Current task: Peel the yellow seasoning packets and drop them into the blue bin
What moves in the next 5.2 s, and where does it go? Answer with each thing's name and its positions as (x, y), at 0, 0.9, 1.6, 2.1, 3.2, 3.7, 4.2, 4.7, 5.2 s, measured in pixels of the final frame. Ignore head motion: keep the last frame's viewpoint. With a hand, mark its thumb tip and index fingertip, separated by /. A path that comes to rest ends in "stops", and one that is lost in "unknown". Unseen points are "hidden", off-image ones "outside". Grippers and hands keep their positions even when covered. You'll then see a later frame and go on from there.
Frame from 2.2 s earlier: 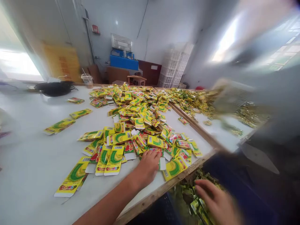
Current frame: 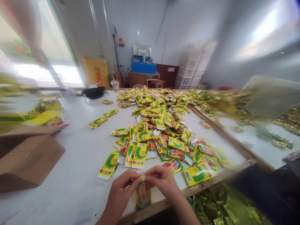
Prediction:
yellow-green seasoning packet: (139, 155) (140, 152) (137, 198) (136, 194) (138, 195) (138, 196) hidden hidden hidden
yellow-green seasoning packet: (130, 154) (130, 154) (130, 154) (130, 154) (130, 154) (130, 154) (132, 152) (143, 192) (143, 191)
left hand: (142, 179)/(142, 178) (136, 162)/(145, 155) (132, 185)/(137, 183) (132, 176)/(134, 173) (137, 188)/(139, 175) (137, 192)/(140, 186) (127, 158)/(138, 155) (137, 180)/(143, 187) (141, 175)/(141, 171)

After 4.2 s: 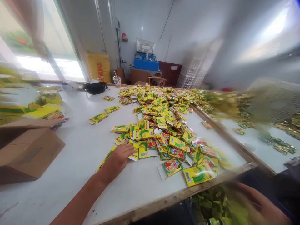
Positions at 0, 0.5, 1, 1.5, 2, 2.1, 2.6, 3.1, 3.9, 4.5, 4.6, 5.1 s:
yellow-green seasoning packet: (133, 149) (147, 192) (146, 191) (148, 190) (153, 189) (153, 190) hidden hidden hidden hidden hidden hidden
yellow-green seasoning packet: (126, 147) (126, 147) (126, 147) (126, 147) (126, 147) (126, 147) (128, 156) (121, 194) (148, 180) (138, 195) stops
yellow-green seasoning packet: (106, 159) (106, 159) (106, 159) (106, 159) (106, 159) (106, 159) (108, 162) (110, 165) stops
left hand: (127, 156)/(139, 153) (138, 179)/(143, 186) (141, 173)/(141, 169) (142, 177)/(144, 174) (145, 190)/(147, 185) (146, 189)/(148, 177) (123, 158)/(127, 145) (105, 173)/(101, 169) (146, 181)/(140, 173) (134, 187)/(136, 183) (133, 184)/(134, 179) (135, 177)/(135, 175)
right hand: (233, 188)/(232, 184) (149, 181)/(148, 180) (147, 171)/(144, 170) (147, 174)/(146, 172) (146, 186)/(145, 183) (152, 183)/(150, 182) (212, 190)/(207, 184) (145, 189)/(140, 186) (152, 178)/(154, 171) (147, 183)/(143, 180) (147, 183)/(145, 184) (145, 175)/(143, 177)

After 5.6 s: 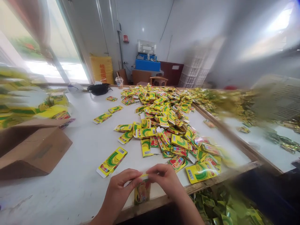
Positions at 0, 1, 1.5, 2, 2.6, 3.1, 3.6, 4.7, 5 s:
yellow-green seasoning packet: (112, 162) (119, 163) (145, 183) (143, 188) (145, 187) (147, 187) hidden hidden hidden
yellow-green seasoning packet: hidden hidden (163, 137) (163, 137) (163, 137) (163, 137) (163, 132) (141, 188) (142, 188)
left hand: (142, 180)/(143, 176) (117, 171)/(116, 160) (139, 173)/(142, 171) (143, 180)/(145, 178) (142, 180)/(146, 174) (142, 189)/(147, 181) (167, 133)/(158, 125) (139, 177)/(142, 175) (136, 175)/(137, 171)
right hand: (148, 175)/(147, 173) (232, 187)/(229, 179) (148, 179)/(149, 174) (149, 177)/(147, 176) (148, 178)/(149, 174) (149, 183)/(146, 181) (255, 205)/(253, 194) (145, 174)/(139, 170) (146, 169)/(143, 170)

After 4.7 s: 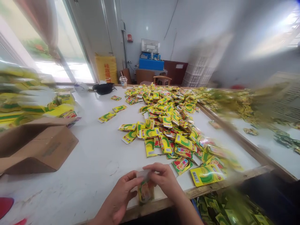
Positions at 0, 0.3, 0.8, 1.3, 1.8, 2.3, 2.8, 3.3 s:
yellow-green seasoning packet: (146, 189) (147, 189) (148, 189) (147, 189) (150, 192) (197, 191) hidden hidden
left hand: (143, 177)/(146, 176) (140, 176)/(142, 171) (144, 178)/(147, 174) (142, 183)/(147, 173) (145, 194)/(151, 181) (155, 169)/(162, 158) (161, 150)/(160, 140) (147, 162)/(145, 153)
right hand: (149, 175)/(144, 170) (150, 170)/(148, 171) (151, 175)/(152, 173) (152, 177)/(151, 177) (156, 186)/(152, 186) (207, 188)/(203, 184) (181, 166)/(179, 159) (162, 159)/(160, 154)

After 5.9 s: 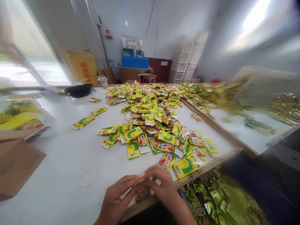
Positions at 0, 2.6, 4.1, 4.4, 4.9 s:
yellow-green seasoning packet: (166, 161) (132, 189) hidden hidden hidden
yellow-green seasoning packet: (187, 166) (187, 166) (175, 164) (146, 180) (127, 192)
left hand: (138, 189)/(144, 179) (135, 178)/(135, 176) (176, 156)/(172, 147) (153, 162)/(153, 158) (125, 178)/(131, 173)

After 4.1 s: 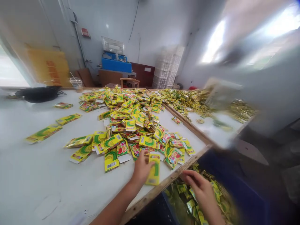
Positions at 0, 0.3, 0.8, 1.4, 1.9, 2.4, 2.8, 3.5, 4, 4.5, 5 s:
yellow-green seasoning packet: (153, 169) (120, 193) (99, 212) (100, 218) (102, 216) (99, 216) (105, 215) (108, 215) (108, 209) (111, 205) (112, 206)
left hand: (156, 160)/(152, 152) (131, 171)/(132, 167) (97, 197)/(106, 188) (100, 216)/(104, 205) (102, 209)/(103, 203) (104, 204)/(105, 206) (107, 205)/(108, 206) (110, 208)/(111, 209) (109, 202)/(112, 194) (113, 195)/(115, 193) (111, 207)/(116, 192)
right hand: (187, 174)/(185, 171) (131, 180)/(132, 167) (111, 195)/(114, 190) (112, 213)/(108, 209) (112, 211)/(106, 207) (109, 214)/(105, 213) (123, 199)/(122, 200) (129, 197)/(129, 198) (120, 194)/(116, 195) (120, 192)/(119, 190) (119, 205)/(116, 198)

